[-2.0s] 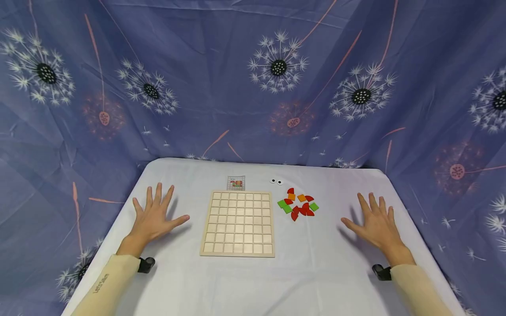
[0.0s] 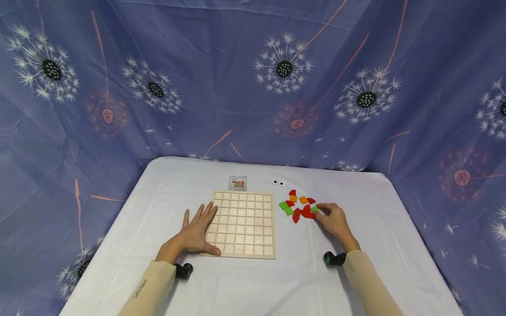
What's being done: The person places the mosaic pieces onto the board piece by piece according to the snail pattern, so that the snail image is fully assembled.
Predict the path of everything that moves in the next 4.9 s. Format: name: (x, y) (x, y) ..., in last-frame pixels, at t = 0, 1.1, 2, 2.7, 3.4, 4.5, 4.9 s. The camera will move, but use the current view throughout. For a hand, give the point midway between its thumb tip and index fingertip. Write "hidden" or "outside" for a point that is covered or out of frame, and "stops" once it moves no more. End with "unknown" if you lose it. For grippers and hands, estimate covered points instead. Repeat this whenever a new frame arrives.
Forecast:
green square mosaic piece: (315, 209) (318, 209) (296, 201) (276, 201) (279, 210) (281, 215) (281, 215)
right hand: (318, 211) (320, 213) (297, 202) (277, 204) (280, 213) (315, 200) (313, 202)

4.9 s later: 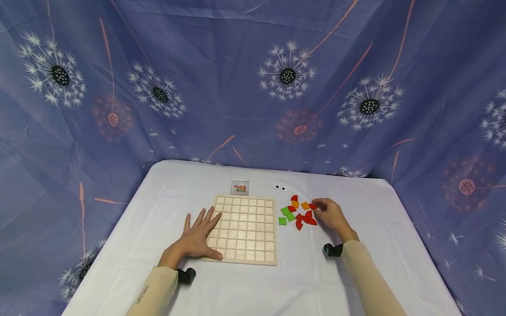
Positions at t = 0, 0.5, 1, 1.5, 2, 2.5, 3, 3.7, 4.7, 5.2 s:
red quarter-circle mosaic piece: (313, 206) (312, 204) (290, 200) (267, 213) (261, 217) stops
right hand: (315, 208) (314, 206) (290, 203) (266, 216) (260, 220) (259, 221) (263, 218) (306, 221) (311, 226) (308, 228)

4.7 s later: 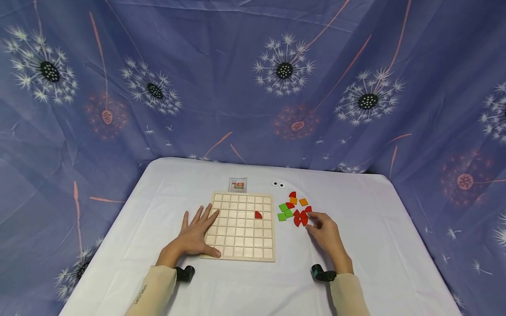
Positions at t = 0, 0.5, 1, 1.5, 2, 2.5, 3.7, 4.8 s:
red quarter-circle mosaic piece: (304, 221) (304, 224) (303, 224) (299, 217) (280, 215) (266, 217) (258, 222) (258, 223)
right hand: (309, 222) (306, 225) (303, 228) (298, 220) (278, 219) (264, 222) (255, 226) (263, 217)

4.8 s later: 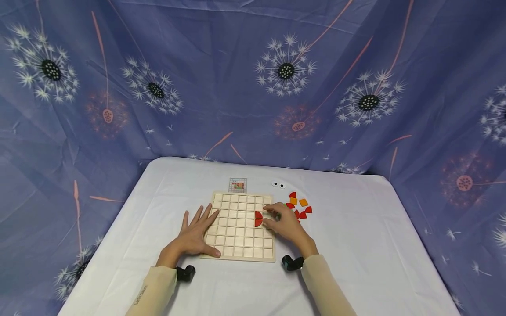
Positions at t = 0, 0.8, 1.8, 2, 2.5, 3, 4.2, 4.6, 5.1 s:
orange square mosaic piece: (304, 202) (304, 202) (302, 200) (298, 199) (281, 197) (259, 205) (250, 214) stops
right hand: (263, 217) (303, 200) (302, 202) (297, 201) (280, 200) (257, 208) (248, 217) (251, 212) (286, 203)

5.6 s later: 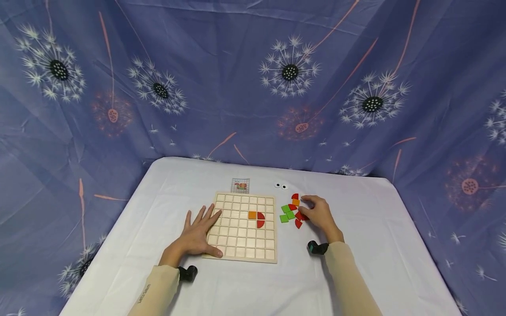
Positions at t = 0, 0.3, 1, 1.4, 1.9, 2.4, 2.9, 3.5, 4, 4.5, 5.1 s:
orange square mosaic piece: (296, 202) (296, 202) (299, 203) (288, 202) (276, 206) (269, 209) (266, 212) (255, 221) stops
right hand: (302, 204) (300, 205) (301, 205) (289, 205) (276, 209) (270, 212) (266, 215) (256, 224) stops

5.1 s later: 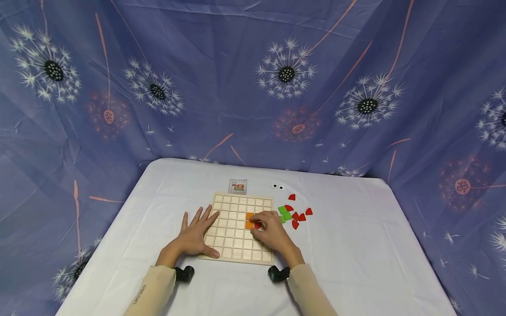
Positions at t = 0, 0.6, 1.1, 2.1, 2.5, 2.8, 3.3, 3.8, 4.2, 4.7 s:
red quarter-circle mosaic piece: (309, 212) (309, 212) (309, 212) (309, 212) (309, 210) (303, 207) (286, 206) (269, 206) (253, 210) (244, 213)
right hand: (250, 227) (282, 217) (309, 212) (311, 214) (310, 212) (304, 209) (285, 208) (267, 208) (251, 212) (242, 216)

